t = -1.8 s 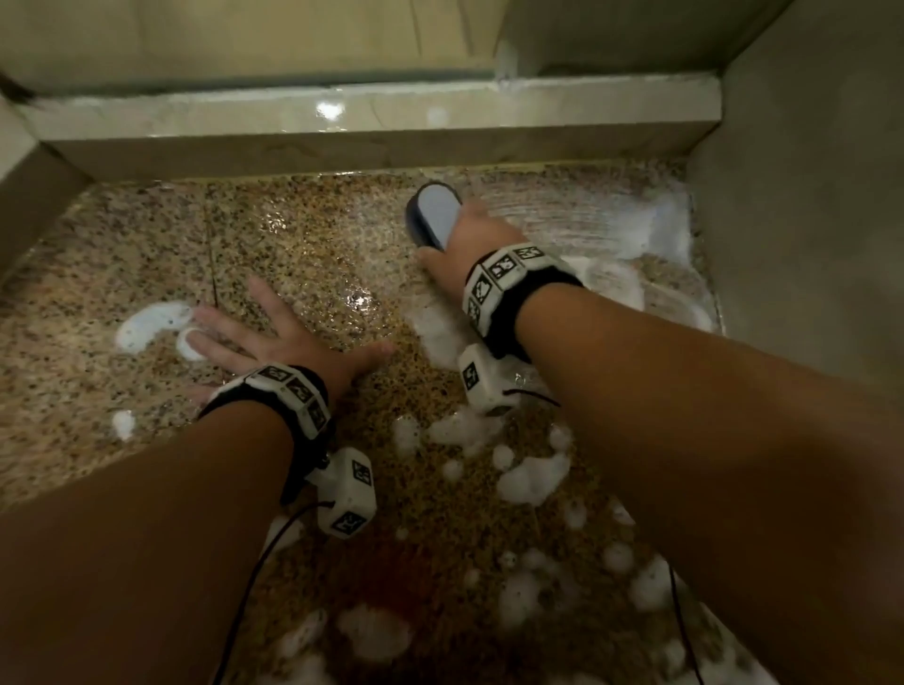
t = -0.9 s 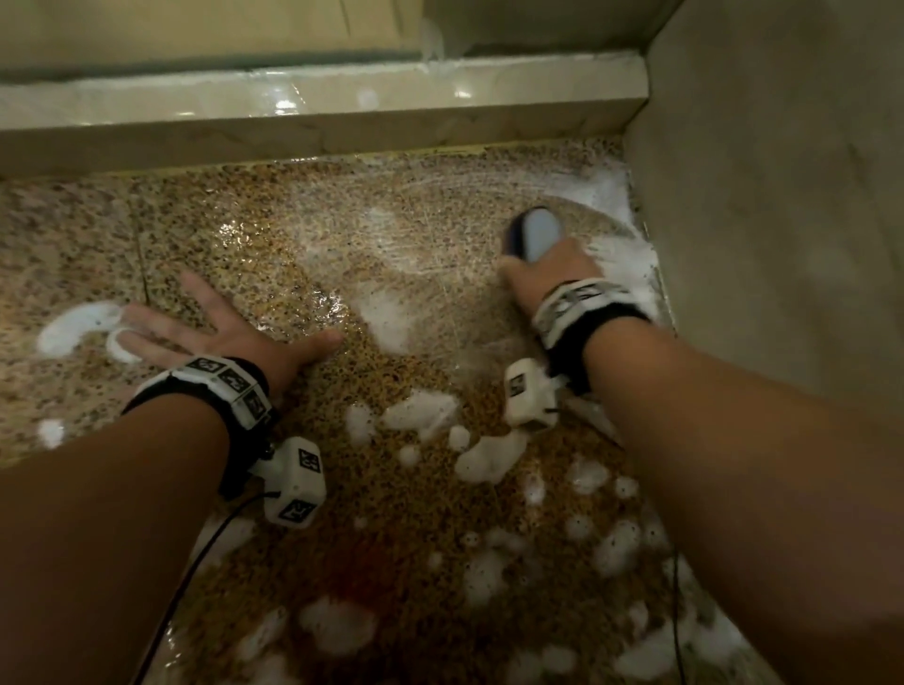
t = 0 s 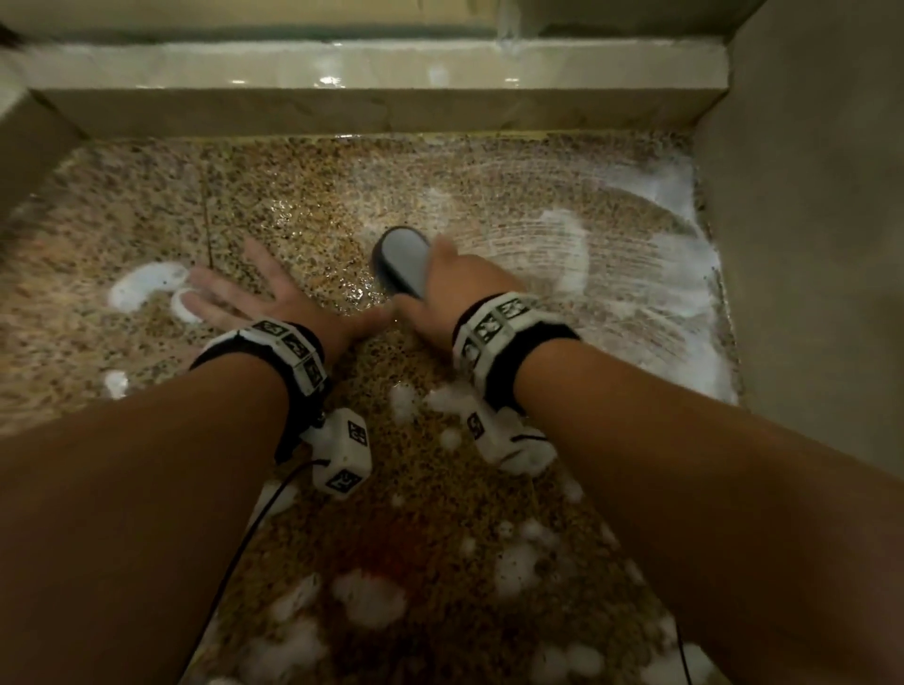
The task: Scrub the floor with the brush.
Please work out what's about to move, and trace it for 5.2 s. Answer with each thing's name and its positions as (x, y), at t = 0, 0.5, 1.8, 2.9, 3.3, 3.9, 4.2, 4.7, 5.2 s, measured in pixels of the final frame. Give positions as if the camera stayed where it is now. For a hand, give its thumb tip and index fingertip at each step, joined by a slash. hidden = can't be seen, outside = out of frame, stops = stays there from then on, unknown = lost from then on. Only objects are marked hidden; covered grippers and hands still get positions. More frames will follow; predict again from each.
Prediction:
dark blue scrub brush with gray top: (404, 264) (446, 194) (536, 77) (441, 174) (343, 253) (378, 261) (388, 269) (394, 263) (487, 287)
left hand: (399, 303)/(246, 237) (397, 305)/(243, 237) (393, 296)/(238, 235) (358, 344)/(246, 258) (305, 382)/(203, 333) (218, 370)/(66, 298) (263, 323)/(162, 256) (231, 246)/(131, 207) (234, 254)/(141, 221)
right hand: (400, 292)/(442, 254) (423, 226)/(469, 210) (500, 86)/(553, 100) (415, 201)/(460, 181) (330, 293)/(380, 240) (359, 297)/(390, 272) (374, 313)/(424, 285) (362, 289)/(430, 268) (448, 303)/(522, 303)

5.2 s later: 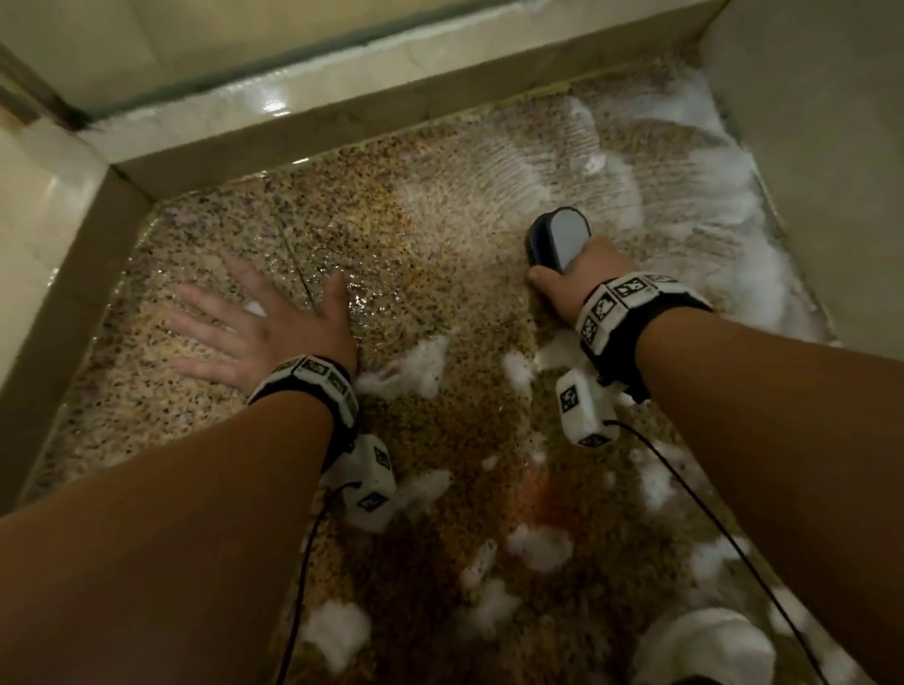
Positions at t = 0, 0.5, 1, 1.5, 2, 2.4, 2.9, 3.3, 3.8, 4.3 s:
dark blue scrub brush with gray top: (561, 242) (581, 261) (610, 270) (453, 280) (502, 150) (366, 187) (414, 156) (338, 190) (443, 133) (431, 135)
left hand: (335, 273)/(234, 267) (338, 272)/(233, 264) (340, 270)/(233, 262) (354, 277)/(229, 256) (372, 290)/(223, 258) (369, 290)/(224, 258) (285, 318)/(182, 301) (282, 315)/(180, 300) (288, 313)/(183, 299) (293, 314)/(190, 299)
right hand: (531, 266)/(593, 249) (553, 288)/(604, 283) (578, 292)/(633, 290) (443, 311)/(486, 282) (467, 180)/(521, 179) (353, 222)/(396, 180) (390, 194)/(443, 185) (334, 228)/(375, 191) (419, 163)/(451, 148) (414, 168)/(453, 139)

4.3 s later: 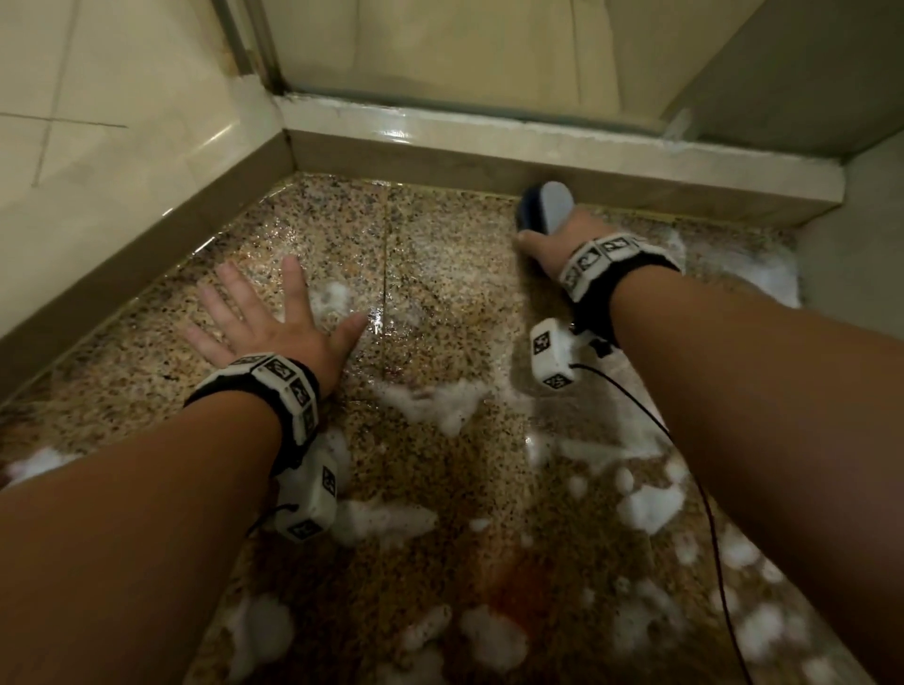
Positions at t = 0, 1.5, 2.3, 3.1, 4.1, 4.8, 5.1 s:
dark blue scrub brush with gray top: (547, 212) (561, 215) (745, 293) (797, 354) (799, 325) (757, 285) (743, 279)
left hand: (369, 307)/(288, 257) (443, 302)/(286, 243) (439, 308)/(286, 242) unknown
right hand: (522, 232)/(562, 223) (535, 239)/(580, 238) (711, 291)/(766, 302) (756, 350)/(793, 377) (758, 331)/(774, 346) (723, 295)/(765, 305) (705, 287)/(746, 290)

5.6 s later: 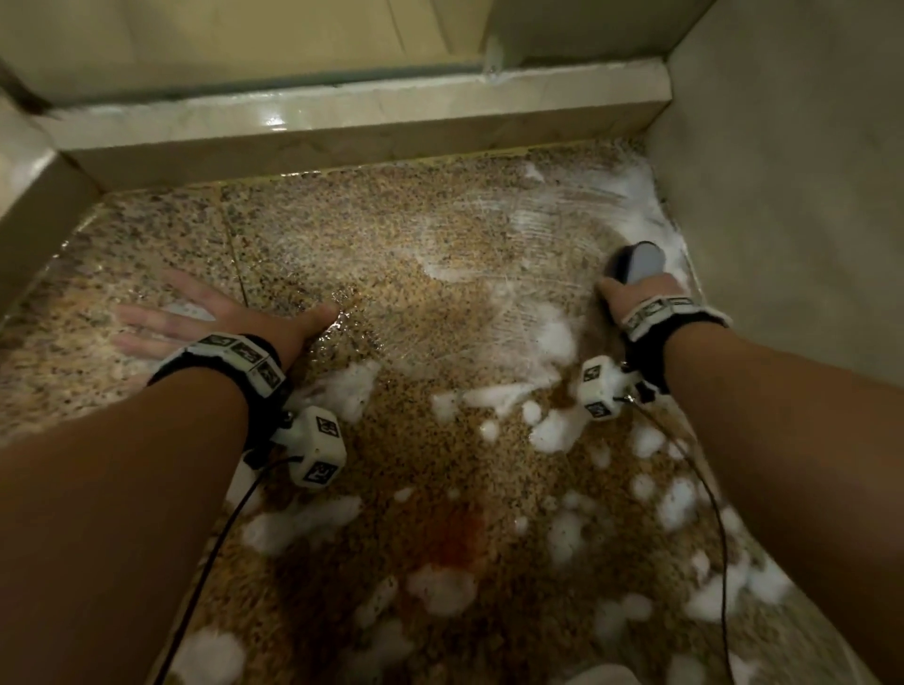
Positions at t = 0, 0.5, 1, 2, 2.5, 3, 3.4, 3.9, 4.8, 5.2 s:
dark blue scrub brush with gray top: (637, 267) (600, 297) (617, 316) (431, 251) (410, 244) (383, 252) (336, 348) (323, 380) (263, 281) (200, 359)
left hand: (343, 306)/(166, 270) (339, 316)/(174, 277) (337, 314)/(178, 277) (224, 343)/(102, 309) (148, 360)/(9, 356) (164, 344)/(7, 359) (168, 345)/(13, 362) (172, 344)/(12, 358) (131, 341)/(9, 358) (116, 348)/(1, 356)
right hand: (600, 277)/(645, 290) (569, 312)/(615, 313) (588, 332)/(632, 336) (407, 280)/(461, 251) (377, 282)/(429, 262) (361, 289)/(415, 258) (329, 387)/(373, 335) (316, 416)/(364, 367) (259, 314)/(283, 253) (210, 386)/(227, 324)

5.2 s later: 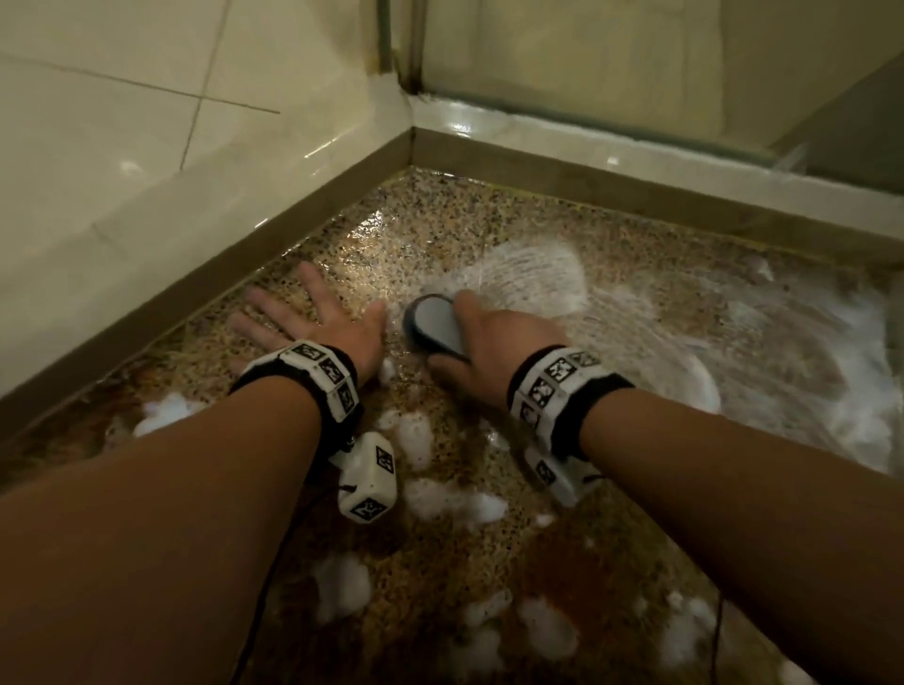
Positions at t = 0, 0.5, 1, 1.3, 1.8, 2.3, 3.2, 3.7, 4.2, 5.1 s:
dark blue scrub brush with gray top: (436, 326) (435, 330) (435, 283) (622, 231) (533, 203) (661, 238) (609, 225) (657, 242) (422, 243) (240, 329)
left hand: (383, 291)/(301, 264) (363, 314)/(237, 297) (377, 307)/(241, 300) (378, 305)/(244, 301) (379, 308)/(244, 301) (380, 307)/(246, 301) (382, 307)/(243, 299) (382, 309)/(245, 300) (383, 307)/(242, 298) (223, 484)/(93, 467)
right hand: (438, 352)/(466, 305) (438, 354)/(461, 309) (431, 311)/(462, 268) (591, 238)/(637, 234) (515, 220)/(569, 208) (628, 241)/(650, 242) (573, 240)/(606, 234) (626, 249)/(681, 254) (421, 266)/(456, 232) (246, 358)/(280, 302)

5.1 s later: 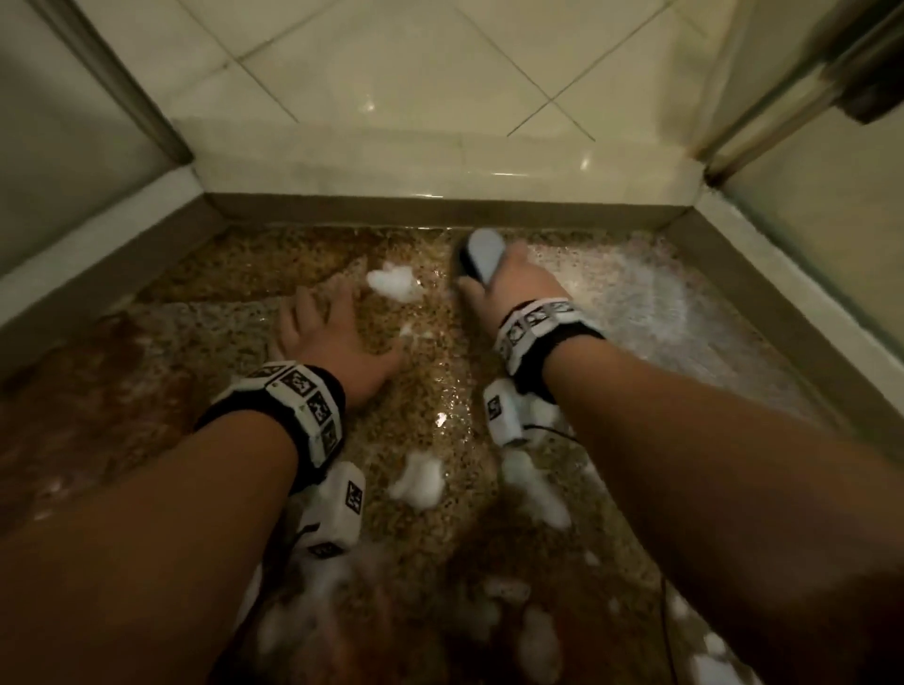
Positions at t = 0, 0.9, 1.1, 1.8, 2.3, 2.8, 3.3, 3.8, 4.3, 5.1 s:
dark blue scrub brush with gray top: (482, 257) (399, 269) (533, 251) (640, 294) (659, 362) (631, 386) (559, 391) (545, 400) (775, 627) (765, 620)
left hand: (408, 347)/(340, 276) (365, 298)/(289, 275) (366, 298)/(289, 274) (368, 298)/(287, 274) (442, 294)/(353, 249) (472, 306)/(359, 249) (487, 296)/(369, 252) (481, 305)/(365, 249) (472, 304)/(361, 251) (477, 299)/(360, 242)
right hand: (474, 278)/(515, 259) (394, 293)/(429, 268) (518, 266)/(561, 261) (613, 304)/(667, 311) (630, 366)/(691, 383) (605, 392)/(653, 408) (536, 403)/(577, 408) (524, 411)/(563, 421) (741, 585)/(770, 651) (729, 589)/(771, 656)

